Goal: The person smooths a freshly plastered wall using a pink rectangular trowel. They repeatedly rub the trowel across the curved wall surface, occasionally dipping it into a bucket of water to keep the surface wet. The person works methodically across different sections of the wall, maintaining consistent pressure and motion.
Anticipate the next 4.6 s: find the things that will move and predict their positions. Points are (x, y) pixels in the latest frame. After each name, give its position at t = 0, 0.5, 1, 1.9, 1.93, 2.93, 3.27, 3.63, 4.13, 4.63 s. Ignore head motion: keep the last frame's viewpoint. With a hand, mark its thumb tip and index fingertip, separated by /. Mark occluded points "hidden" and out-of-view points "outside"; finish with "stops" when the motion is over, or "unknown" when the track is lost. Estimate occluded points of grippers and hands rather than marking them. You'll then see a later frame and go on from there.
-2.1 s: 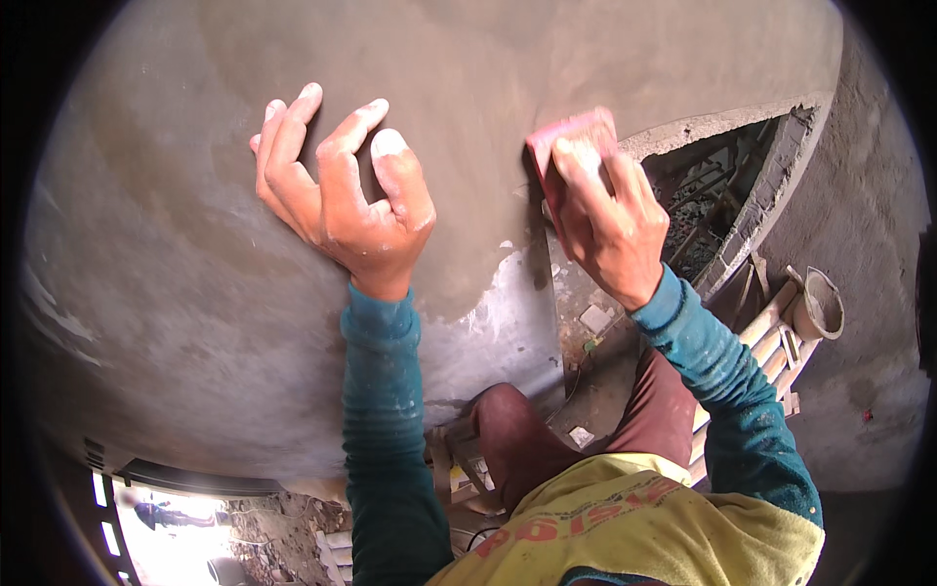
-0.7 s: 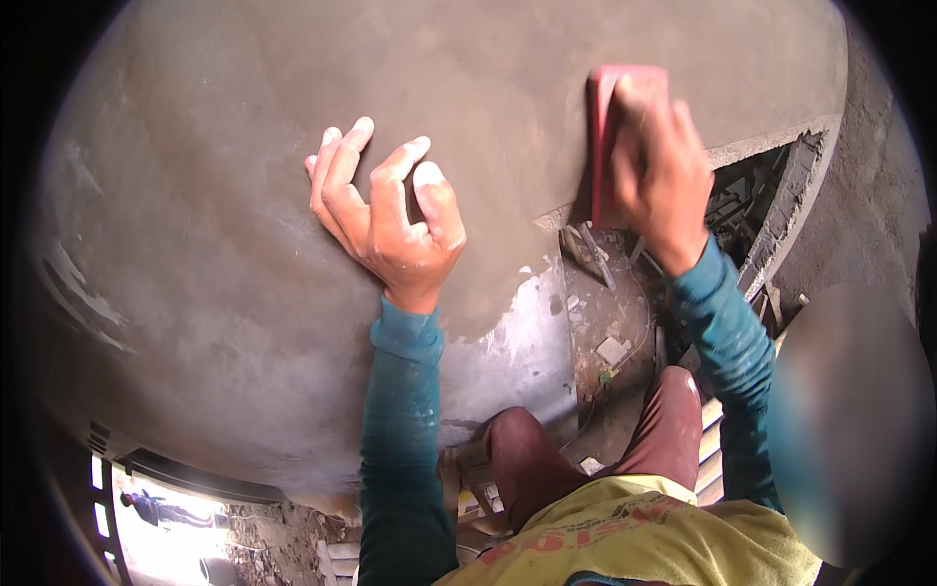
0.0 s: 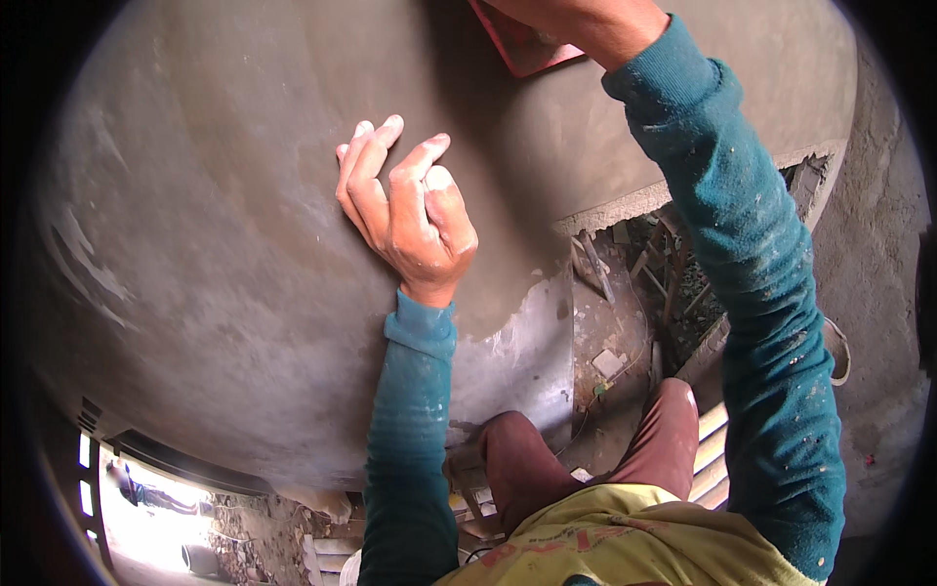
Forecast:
pink rectangular trowel: (530, 29) (585, 47) (572, 145) (719, 134) (726, 124) (727, 144) (723, 116) (752, 108) (773, 40) (692, 5)
left hand: (430, 173)/(437, 141) (422, 181)/(425, 146) (419, 181)/(424, 152) (415, 196)/(408, 164) (420, 196)/(412, 164) (646, 184)/(677, 143) (645, 169)/(670, 128) (662, 146)/(681, 106) (667, 137)/(689, 85) (661, 143)/(682, 93)
right hand: outside outside (578, 158)/(555, 113) (745, 124)/(747, 101) (744, 116)/(747, 93) (746, 127)/(751, 105) (749, 98)/(751, 72) (768, 88)/(768, 61) (777, 24)/(772, 2) outside

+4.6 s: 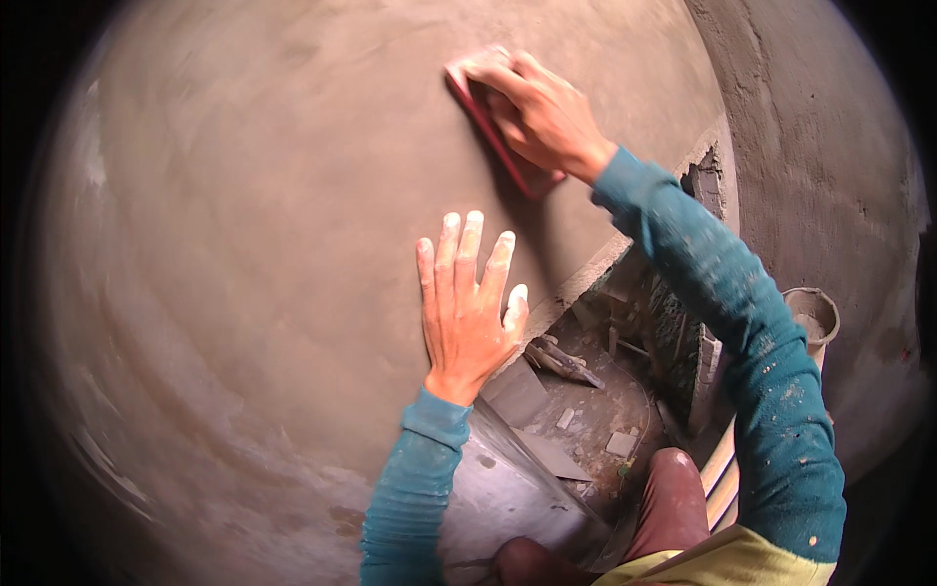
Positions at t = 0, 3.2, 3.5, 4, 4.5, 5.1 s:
pink rectangular trowel: (505, 120) (828, 300) (773, 250) (660, 116) (598, 63) (600, 55)
right hand: (509, 82)/(484, 58) (832, 303)/(827, 294) (787, 240)/(770, 234) (674, 130)/(668, 92) (614, 71)/(602, 36) (616, 56)/(599, 22)

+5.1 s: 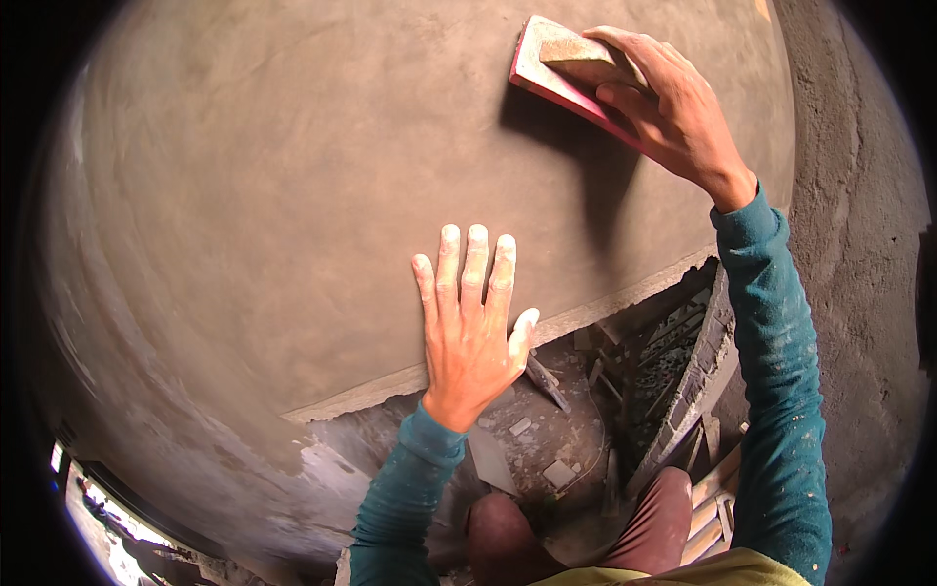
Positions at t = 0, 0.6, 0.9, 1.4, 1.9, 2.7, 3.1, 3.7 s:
pink rectangular trowel: (583, 82) (560, 64) (562, 84) (557, 105) (568, 100) (598, 76) (572, 106) (556, 57)
right hand: (610, 88)/(592, 34) (591, 75)/(567, 21) (595, 89)/(570, 36) (584, 99)/(551, 46) (605, 114)/(580, 61) (632, 84)/(598, 32) (595, 100)/(558, 51) (588, 73)/(559, 29)

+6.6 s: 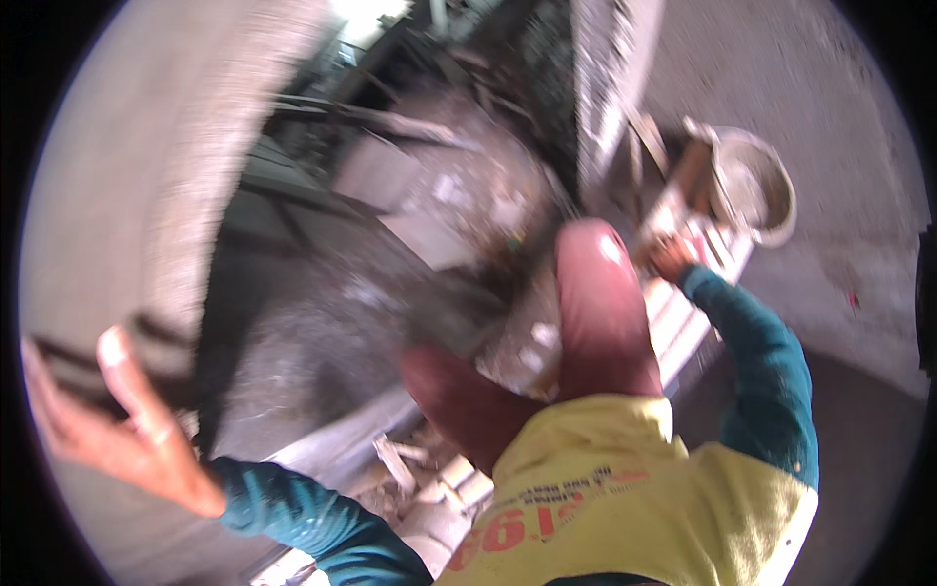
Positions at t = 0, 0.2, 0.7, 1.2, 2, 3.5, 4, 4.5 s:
pink rectangular trowel: (674, 249) (682, 187) hidden hidden hidden hidden hidden hidden
right hand: (652, 259)/(654, 249) (678, 175)/(681, 154) unknown

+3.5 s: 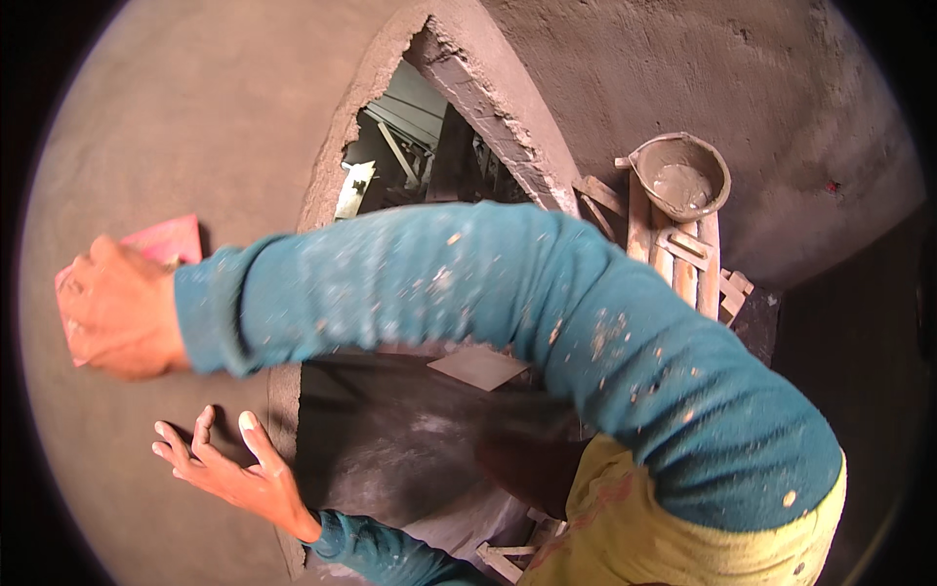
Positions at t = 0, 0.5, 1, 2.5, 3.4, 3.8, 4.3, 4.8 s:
pink rectangular trowel: (132, 278) (115, 213) (109, 298) (43, 319) hidden hidden hidden (642, 160)
left hand: (237, 415)/(204, 411) (238, 416)/(210, 412) (242, 408)/(213, 404) (267, 402)/(236, 405) (254, 412)/(222, 405) (251, 409)/(220, 402) stops
right hand: (91, 323)/(91, 298) (74, 289)/(79, 265) (90, 335)/(90, 314) unknown

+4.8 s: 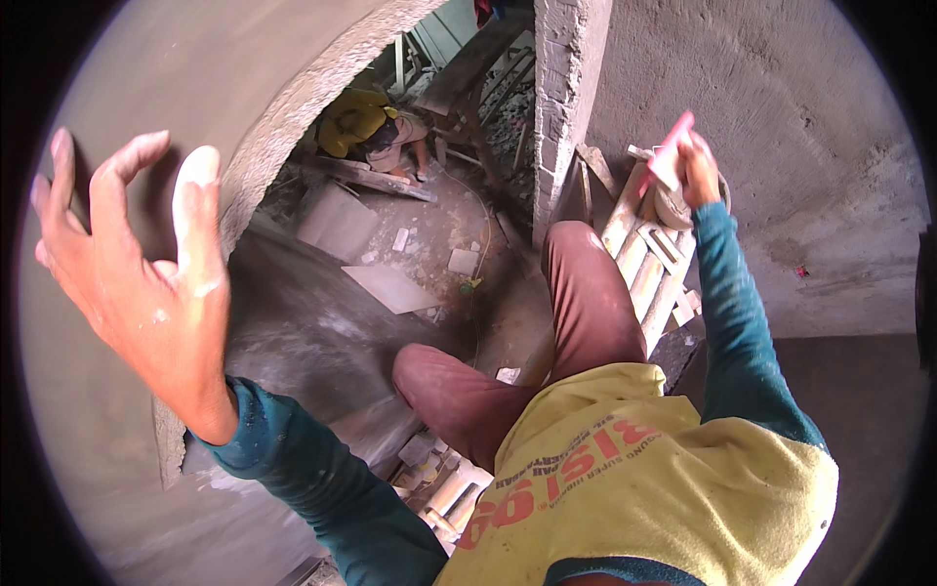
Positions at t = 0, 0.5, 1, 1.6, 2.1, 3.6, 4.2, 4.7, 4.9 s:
pink rectangular trowel: (668, 154) (617, 170) (522, 191) (577, 153) (594, 138) (653, 137) (659, 143) stops
left hand: (199, 150)/(157, 130) (212, 129)/(164, 115) (150, 186)/(118, 160) (579, 73)/(590, 49) outside (578, 99)/(583, 81) (566, 151)/(563, 139) (568, 141)/(567, 127) (582, 135)/(579, 121)
right hand: (680, 137)/(680, 131) (638, 149)/(620, 140) (534, 174)/(515, 164) (587, 142)/(566, 129) (600, 140)/(583, 129) (667, 131)/(647, 116) (679, 139)/(658, 132) (669, 139)/(654, 130) (671, 138)/(655, 129)

